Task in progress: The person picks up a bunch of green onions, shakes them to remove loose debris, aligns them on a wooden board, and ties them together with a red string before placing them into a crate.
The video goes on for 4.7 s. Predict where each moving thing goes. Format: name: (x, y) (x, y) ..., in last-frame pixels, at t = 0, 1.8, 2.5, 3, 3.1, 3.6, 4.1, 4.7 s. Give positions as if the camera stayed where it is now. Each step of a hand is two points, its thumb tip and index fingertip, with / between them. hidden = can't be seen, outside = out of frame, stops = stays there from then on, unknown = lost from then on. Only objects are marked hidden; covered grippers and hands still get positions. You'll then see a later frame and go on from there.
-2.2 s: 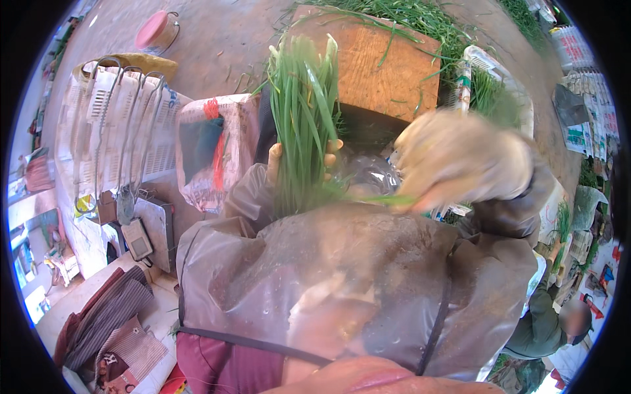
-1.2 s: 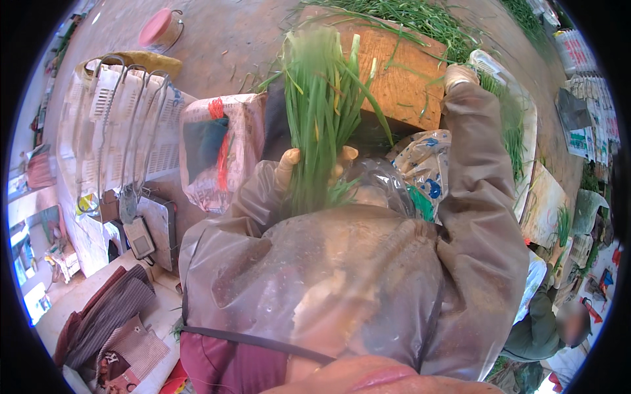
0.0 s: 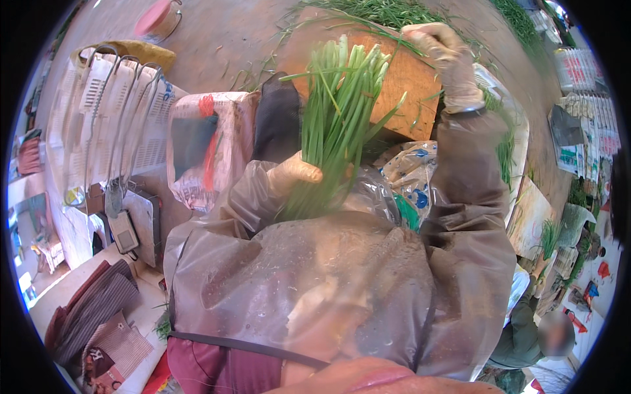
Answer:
bunch of green onions: (336, 126) (354, 126) (362, 131) (361, 133) (359, 140) (367, 140) stops
left hand: (323, 176)/(349, 158) (356, 177)/(369, 126) (357, 182)/(365, 123) (357, 183)/(364, 121) (357, 182)/(363, 123) (356, 188)/(357, 130) (353, 192)/(353, 132) (354, 186)/(366, 131)
right hand: (411, 39)/(408, 33) outside (395, 27)/(389, 16) (376, 56)/(355, 39) (362, 104)/(328, 86) (406, 40)/(408, 35) (390, 68)/(390, 60) (391, 99)/(403, 98)

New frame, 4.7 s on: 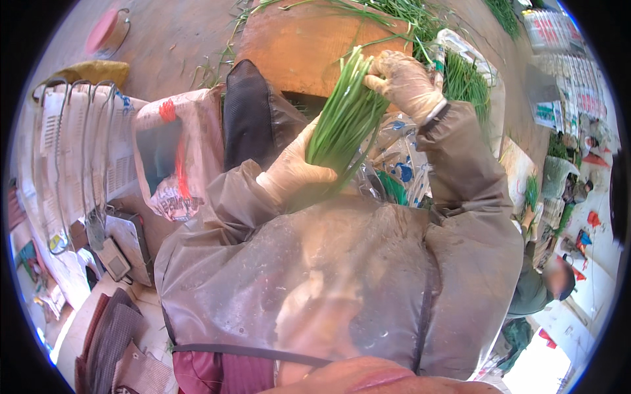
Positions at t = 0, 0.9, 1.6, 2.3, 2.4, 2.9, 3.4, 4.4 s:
bunch of green onions: (345, 123) (318, 118) (306, 117) (298, 116) (298, 116) (295, 115) (304, 110) (300, 111)
left hand: (338, 177)/(342, 114) (300, 173)/(327, 155) (294, 169)/(327, 145) (279, 165)/(326, 137) (280, 164)/(325, 135) (281, 160)/(325, 132) (293, 165)/(321, 133) (303, 166)/(325, 129)
right hand: (365, 77)/(377, 73) (351, 76)/(353, 68) (337, 77)/(341, 76) (333, 76)/(338, 62) (336, 76)/(340, 60) (334, 82)/(342, 82) (362, 58)/(356, 31) (328, 68)/(339, 60)

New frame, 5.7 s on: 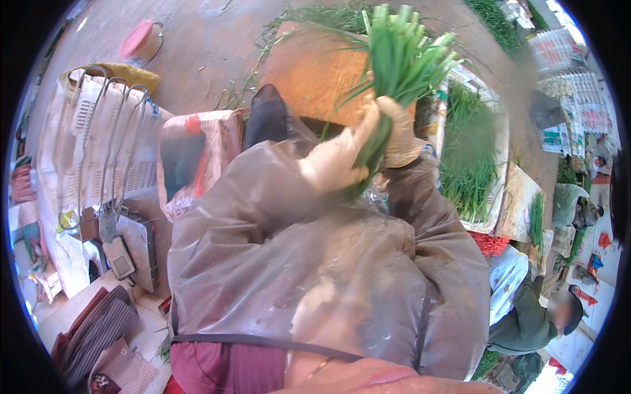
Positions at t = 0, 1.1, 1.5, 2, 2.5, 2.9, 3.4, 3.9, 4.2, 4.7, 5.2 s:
bunch of green onions: (391, 94) (359, 169) (368, 172) (360, 160) (358, 151) (355, 156) (356, 151) (357, 142) (354, 159) (352, 157) (352, 151)
left hand: (353, 179)/(365, 138) (349, 121)/(372, 101) (358, 128)/(384, 115) (347, 122)/(375, 113) (357, 110)/(363, 100) (342, 120)/(381, 99) (342, 119)/(376, 102) (345, 111)/(373, 102) (344, 119)/(366, 114) (341, 116)/(363, 108) (344, 118)/(372, 110)
right hand: (381, 101)/(370, 92) (391, 167)/(399, 139) (367, 105)/(362, 86) (417, 75)/(413, 75) (364, 124)/(371, 118) (374, 132)/(363, 129) (380, 78)/(380, 82) (393, 29)/(390, 19) (337, 98)/(324, 93) (385, 75)/(366, 78) (361, 87)/(355, 77)

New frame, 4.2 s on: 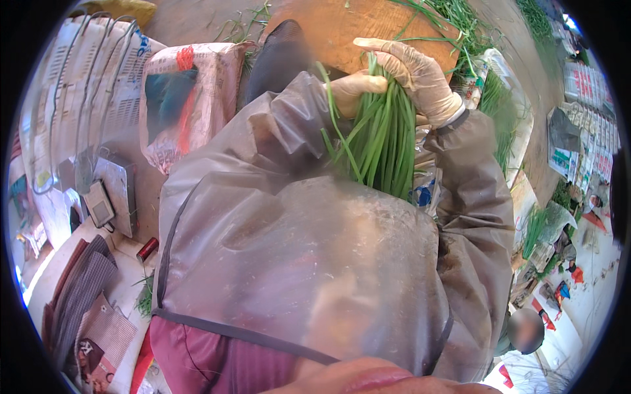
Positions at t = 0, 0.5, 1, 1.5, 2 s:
bunch of green onions: (383, 133) (378, 129) (381, 121) (404, 138) (405, 79)
left hand: (383, 82)/(409, 82) (380, 77)/(405, 74) (384, 81)/(414, 79) (411, 85)/(430, 57) (433, 179)/(435, 178)
right hand: (380, 54)/(363, 43) (464, 53)/(435, 46) (415, 51)/(408, 36) (461, 36)/(446, 15) (481, 121)/(476, 112)

